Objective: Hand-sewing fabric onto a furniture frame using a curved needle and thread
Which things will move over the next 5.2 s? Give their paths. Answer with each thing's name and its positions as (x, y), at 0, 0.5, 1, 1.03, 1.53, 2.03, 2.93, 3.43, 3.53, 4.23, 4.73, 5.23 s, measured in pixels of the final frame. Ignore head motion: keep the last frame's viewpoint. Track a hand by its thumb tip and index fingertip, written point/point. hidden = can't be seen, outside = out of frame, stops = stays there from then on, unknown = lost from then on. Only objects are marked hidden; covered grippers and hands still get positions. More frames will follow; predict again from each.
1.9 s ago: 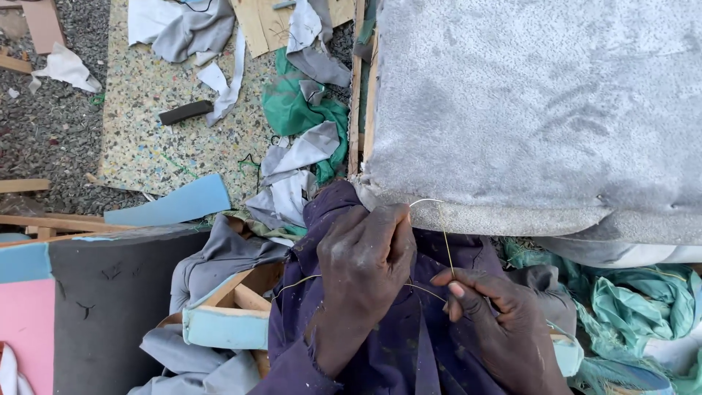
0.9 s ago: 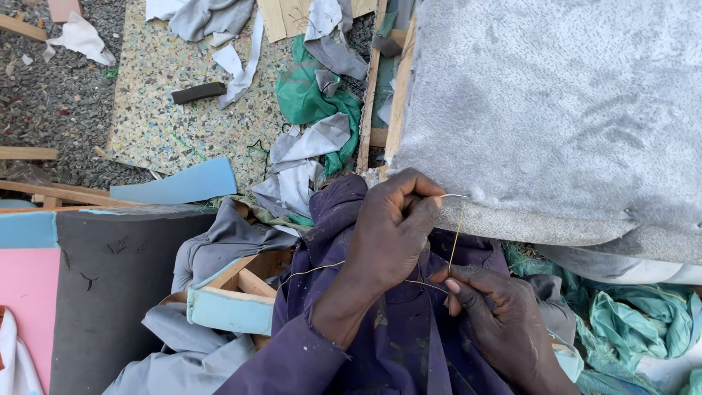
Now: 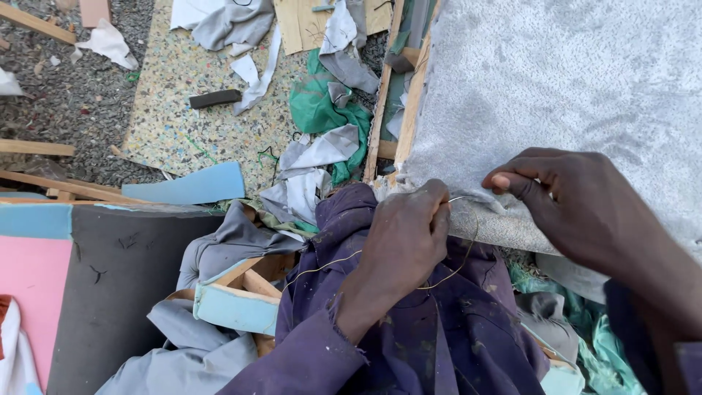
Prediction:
curved metal needle: (456, 197) (474, 203) hidden hidden hidden hidden hidden hidden hidden (463, 202) (456, 204) (472, 207)
yellow sewing thread: (452, 274) (339, 264) (406, 216) (420, 214) (365, 259) (385, 314) (407, 334) (378, 298) (403, 276) (456, 274) (448, 273) (466, 217)
left hand: (447, 209)/(442, 208) (468, 201)/(457, 200) (520, 265)/(533, 259) (507, 270)/(530, 262) (249, 286)/(262, 284) (213, 306)/(220, 294) (206, 194)/(201, 212) (87, 264)/(112, 265) (160, 251)/(190, 248) (444, 216)/(451, 216) (446, 213)/(452, 213) (452, 226)/(450, 211)
right hand: (497, 177)/(486, 182) (487, 197)/(495, 205) (535, 283)/(541, 310) (533, 285)/(528, 307) (473, 256)/(465, 230) (459, 269)/(441, 261) (492, 329)/(479, 332) (470, 253)/(449, 247) (477, 255)/(458, 243) (463, 254)/(447, 240) (462, 257)/(449, 241) (450, 316)/(447, 288)

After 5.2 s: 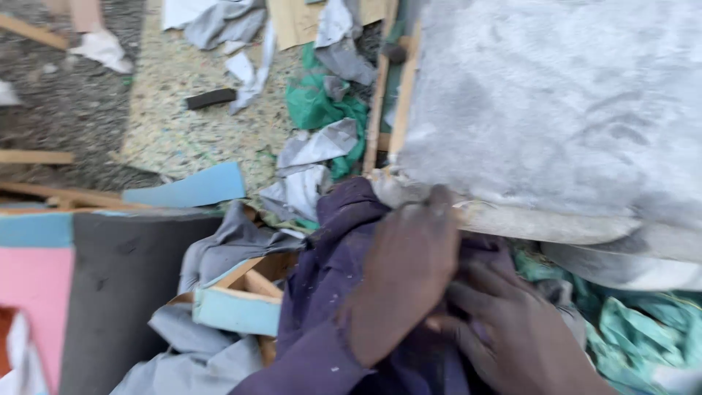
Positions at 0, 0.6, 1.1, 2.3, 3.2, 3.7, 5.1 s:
curved metal needle: (465, 198) (484, 202) hidden hidden (466, 201) (469, 196) (463, 195)
yellow sewing thread: (461, 208) (465, 213) hidden (450, 213) (514, 273) (485, 260) (477, 219)
left hand: (446, 218)/(444, 203) (448, 211)/(450, 201) (473, 216)/(490, 196) (481, 256)/(483, 242) (439, 214)/(444, 209) (454, 213)/(454, 212) (451, 212)/(443, 211)
right hand: (447, 310)/(443, 281) (518, 187)/(510, 214) (486, 222)/(513, 249) (520, 243)/(511, 263) (548, 327)/(503, 312) (497, 327)/(471, 322) (510, 215)/(505, 194)

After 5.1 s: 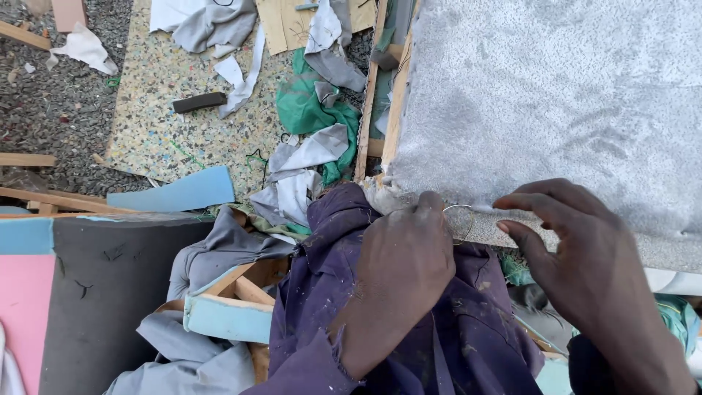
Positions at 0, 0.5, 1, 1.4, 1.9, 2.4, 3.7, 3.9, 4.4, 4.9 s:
curved metal needle: (454, 205) (464, 203) (492, 205) hidden hidden hidden (462, 213) (463, 214) (460, 212) (491, 213)
yellow sewing thread: (467, 228) (466, 232) (426, 298) (426, 296) (436, 216) (389, 302) (467, 259) (466, 257) (496, 279) hidden
left hand: (442, 221)/(434, 220) (452, 210)/(446, 211) (455, 220)/(462, 213) (485, 219)/(492, 201) (461, 283)/(506, 266) (195, 320)/(203, 297) (448, 219)/(453, 221) (450, 219)/(455, 222) (440, 237)/(434, 237) (470, 223)/(464, 214)
right hand: (499, 226)/(494, 205) (516, 202)/(489, 202) (512, 209)/(513, 207) (486, 228)/(508, 248) (512, 292)/(493, 312) (514, 262)/(487, 252) (472, 300)/(448, 297) (471, 298)/(447, 295) (470, 381)/(493, 373) (504, 215)/(544, 246)

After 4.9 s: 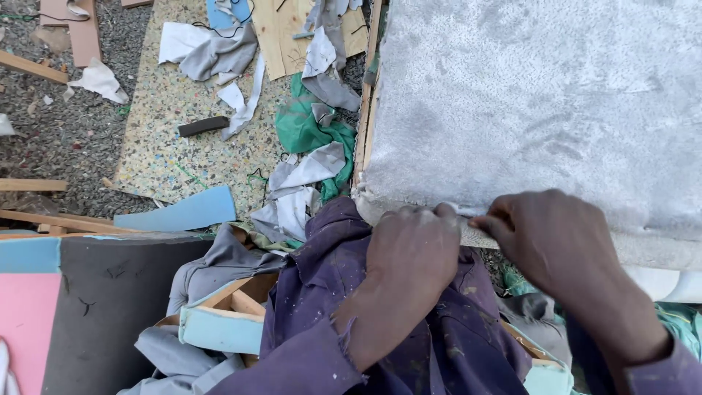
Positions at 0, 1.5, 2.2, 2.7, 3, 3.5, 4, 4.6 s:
curved metal needle: (463, 216) (467, 217) (238, 295) (107, 340) hidden hidden hidden hidden
yellow sewing thread: hidden hidden (437, 228) (364, 338) (419, 250) (414, 258) (498, 246) (635, 209)
left hand: (444, 227)/(440, 218) (440, 223)/(454, 200) (414, 269)/(452, 251) (126, 337)/(137, 332) (207, 281)/(219, 276) (296, 272)/(303, 267) (493, 258)/(522, 250) (548, 272)/(574, 266)
right hand: (473, 217)/(513, 245) (469, 221)/(495, 232) (515, 268)/(480, 284) (526, 252)/(503, 252) (522, 221)/(493, 234) (527, 244)/(508, 269) (617, 257)/(551, 260) (637, 220)/(597, 245)

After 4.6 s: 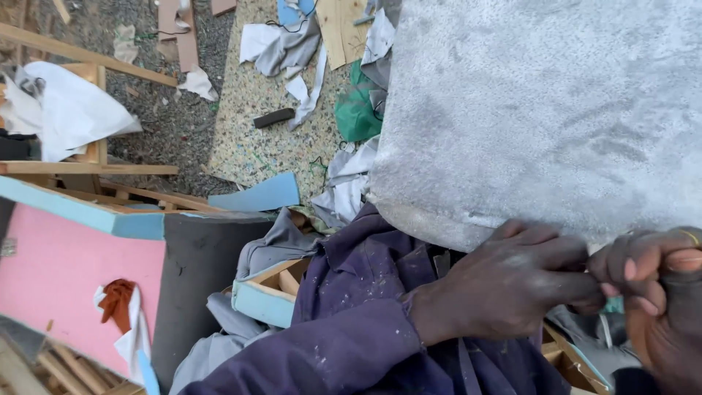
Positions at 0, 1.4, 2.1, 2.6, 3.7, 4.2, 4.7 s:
curved metal needle: hidden (449, 222) (444, 228) (471, 297) (438, 221) (446, 222) (445, 221)
yellow sewing thread: (691, 237) (456, 270) (454, 270) (516, 356) (412, 250) hidden hidden
left hand: (567, 300)/(600, 299) (433, 228)/(437, 231) (428, 244)/(432, 236) (453, 304)/(460, 288) (423, 236)/(422, 234) (433, 229)/(437, 234) (429, 228)/(436, 233)
right hand: (686, 253)/(633, 276) (455, 302)/(442, 290) (435, 331)/(442, 309) (486, 313)/(485, 298) (462, 247)/(466, 249) (457, 253)/(461, 250) (459, 254)/(460, 253)

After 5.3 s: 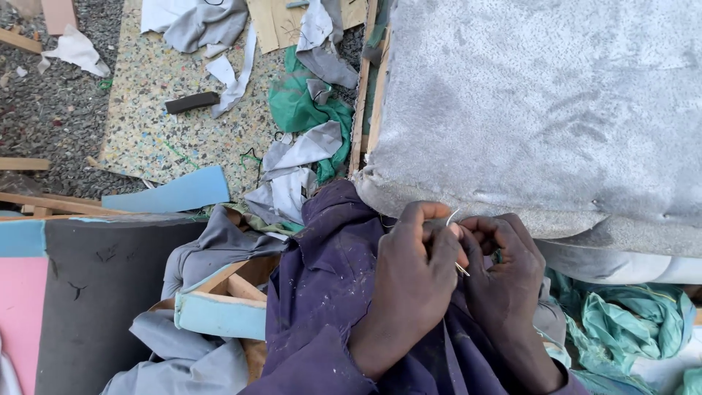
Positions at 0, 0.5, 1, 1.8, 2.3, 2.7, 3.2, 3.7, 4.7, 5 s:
curved metal needle: (451, 216) (467, 232) (456, 196) (449, 198) (465, 200) (453, 210) (452, 200) (462, 199) (464, 231) (454, 207)
yellow sewing thread: (462, 270) (467, 241) hidden hidden hidden (457, 247) (461, 246) hidden hidden (475, 222)
left hand: (454, 228)/(449, 214) (466, 232)/(457, 231) (435, 216)/(438, 219) (433, 216)/(439, 212) (455, 210)/(460, 207) (446, 222)/(455, 231) (442, 212)/(437, 217) (449, 206)/(458, 214) (470, 234)/(457, 229) (445, 220)/(440, 221)
right hand: (467, 229)/(466, 226) (481, 231)/(471, 225) (468, 222)/(484, 214) (471, 220)/(476, 223) (475, 221)/(478, 221) (471, 226)/(477, 228) (470, 224)/(476, 226) (472, 225)/(473, 224) (481, 225)/(474, 225) (496, 214)/(505, 211)

